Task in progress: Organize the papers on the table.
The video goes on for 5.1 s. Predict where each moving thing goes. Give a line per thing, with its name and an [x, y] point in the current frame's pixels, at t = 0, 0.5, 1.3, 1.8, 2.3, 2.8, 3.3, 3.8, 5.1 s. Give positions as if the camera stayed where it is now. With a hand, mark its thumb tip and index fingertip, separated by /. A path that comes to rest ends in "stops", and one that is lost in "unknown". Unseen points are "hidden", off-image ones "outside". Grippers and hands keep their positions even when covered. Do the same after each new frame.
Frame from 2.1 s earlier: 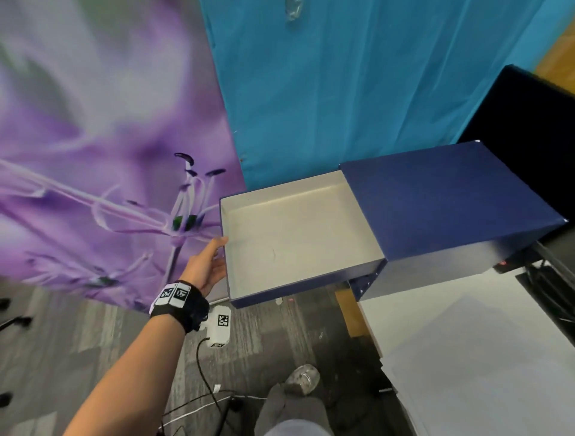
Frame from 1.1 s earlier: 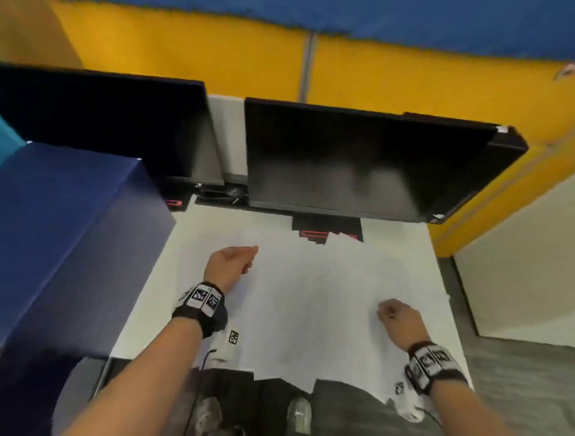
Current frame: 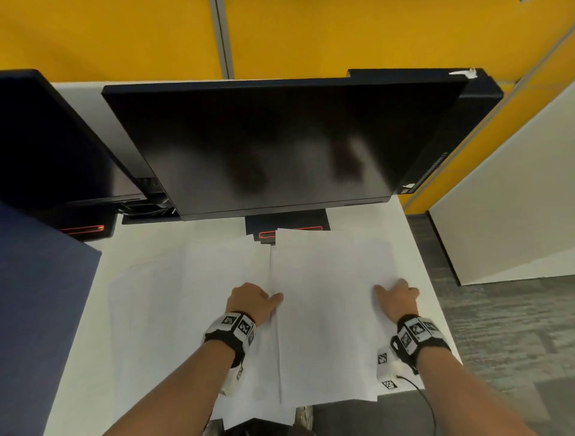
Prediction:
stack of white paper sheets: [331, 315] [313, 334] [267, 337] [255, 343] [232, 316] [285, 342] [269, 350] [225, 354] [65, 179]
left hand: [282, 292]/[269, 309] [266, 330]/[257, 345] [216, 304]/[180, 306] [220, 304]/[208, 305] [198, 279]/[193, 268] [254, 294]/[240, 291] [241, 311]/[231, 308] [132, 328]/[83, 340] outside
right hand: [379, 289]/[400, 285] [367, 325]/[385, 322] [336, 296]/[353, 289] [332, 304]/[347, 292] [309, 278]/[329, 260] [361, 292]/[388, 298] [338, 310]/[364, 304] [332, 313]/[360, 301] [248, 284]/[272, 254]

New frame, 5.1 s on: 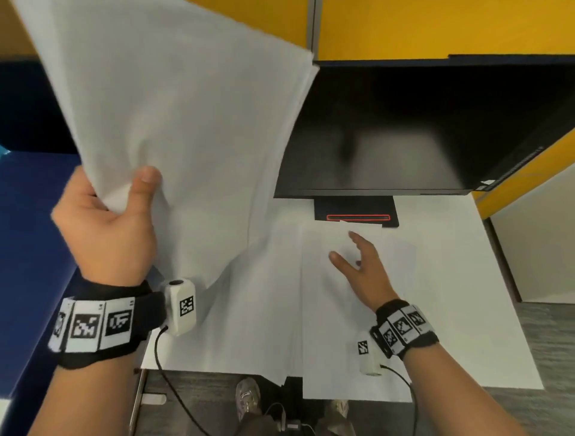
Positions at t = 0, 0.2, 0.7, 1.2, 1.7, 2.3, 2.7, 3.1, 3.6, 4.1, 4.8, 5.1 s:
stack of white paper sheets: [193, 144] [224, 136] [318, 298] [330, 300] [327, 302] [318, 305] [308, 306] [264, 254] [268, 219] [322, 303] [321, 310] [317, 311]
left hand: [142, 164]/[138, 164] [162, 150]/[152, 147] [280, 267]/[258, 265] [299, 271]/[280, 263] [294, 274]/[282, 267] [254, 276]/[226, 274] [224, 260]/[219, 258] [226, 234]/[217, 227] [224, 217]/[220, 208] [293, 270]/[278, 264] [261, 268]/[242, 269] [259, 275]/[246, 276]
right hand: [332, 254]/[350, 232] [321, 230]/[332, 203] [363, 286]/[381, 272] [373, 274]/[400, 267] [359, 283]/[366, 283] [364, 290]/[389, 278] [372, 299]/[400, 285] [357, 250]/[363, 244] [357, 272]/[331, 290] [348, 289]/[356, 278] [377, 280]/[400, 272] [367, 273]/[376, 275]

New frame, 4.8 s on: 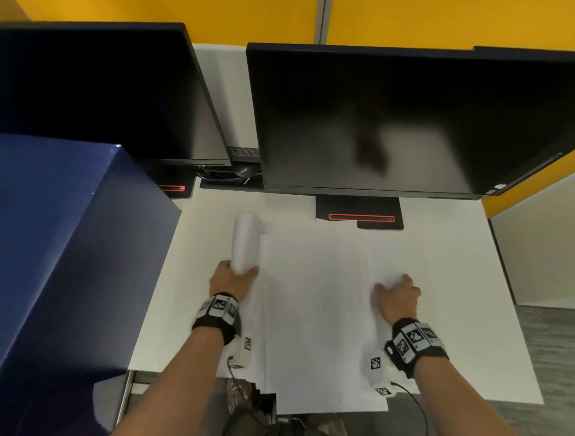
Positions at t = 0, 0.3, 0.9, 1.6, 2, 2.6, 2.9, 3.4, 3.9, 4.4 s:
stack of white paper sheets: [319, 315] [315, 315] [249, 257] [321, 310] [304, 316] [305, 319] [304, 317] [304, 324] [301, 331] [307, 325]
left hand: [258, 268]/[237, 267] [256, 275]/[242, 276] [222, 240]/[211, 239] [280, 253]/[260, 258] [250, 262]/[247, 260] [264, 256]/[257, 250] [265, 275]/[247, 273] [262, 308]/[250, 303] [245, 332]/[247, 340] [270, 270]/[252, 271]
right hand: [379, 285]/[402, 277] [369, 278]/[377, 279] [317, 283]/[326, 255] [360, 266]/[378, 260] [366, 275]/[376, 272] [353, 262]/[359, 262] [341, 284]/[360, 280] [340, 323]/[360, 308] [360, 345]/[359, 357] [339, 279]/[358, 281]

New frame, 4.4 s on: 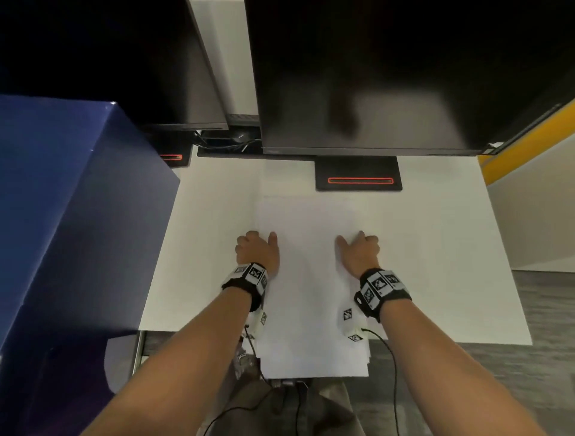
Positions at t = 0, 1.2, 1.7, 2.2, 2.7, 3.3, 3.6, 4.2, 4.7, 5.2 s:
stack of white paper sheets: [310, 283] [305, 282] [331, 150] [316, 218] [314, 212] [315, 196] [320, 175] [309, 200] [263, 135] [318, 165]
left hand: [272, 232]/[254, 235] [286, 258]/[268, 253] [270, 184]/[265, 162] [277, 214]/[252, 167] [282, 213]/[269, 190] [266, 196]/[256, 178] [275, 208]/[260, 185] [280, 203]/[264, 189] [238, 166]/[219, 151] [220, 193]/[211, 164]
right hand: [340, 237]/[358, 240] [324, 260]/[334, 252] [376, 182]/[381, 168] [351, 214]/[358, 195] [348, 211]/[356, 191] [354, 209]/[359, 195] [358, 195]/[365, 177] [353, 176]/[407, 115] [374, 207]/[410, 188] [410, 193]/[404, 180]

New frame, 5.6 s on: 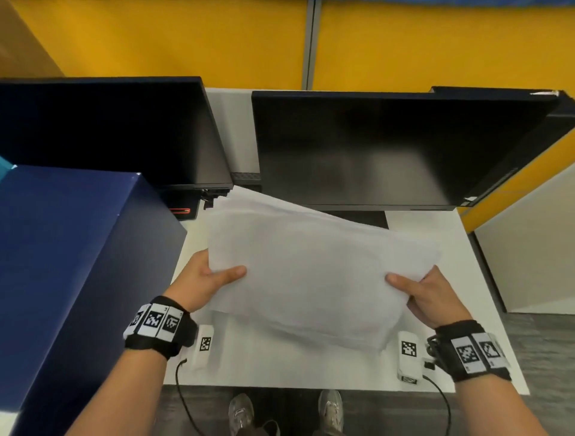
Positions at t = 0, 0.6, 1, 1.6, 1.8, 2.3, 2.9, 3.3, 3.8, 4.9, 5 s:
stack of white paper sheets: [314, 274] [309, 253] [309, 267] [310, 263] [309, 269] [313, 256] [310, 257] [311, 266] [312, 265] [299, 264] [299, 268]
left hand: [244, 267]/[245, 250] [255, 273]/[248, 263] [257, 274]/[243, 279] [247, 239]/[238, 245] [242, 240]/[233, 237] [255, 263]/[246, 254] [255, 257]/[251, 255] [240, 241]/[240, 238] [264, 265]/[248, 240] [288, 229]/[292, 223] [318, 232]/[324, 228]
right hand: [389, 279]/[384, 251] [358, 276]/[367, 264] [363, 277]/[367, 271] [378, 240]/[380, 256] [392, 243]/[384, 250] [368, 265]/[378, 256] [359, 264]/[366, 260] [382, 251]/[379, 249] [359, 273]/[371, 250] [336, 276]/[339, 239] [323, 261]/[327, 245]

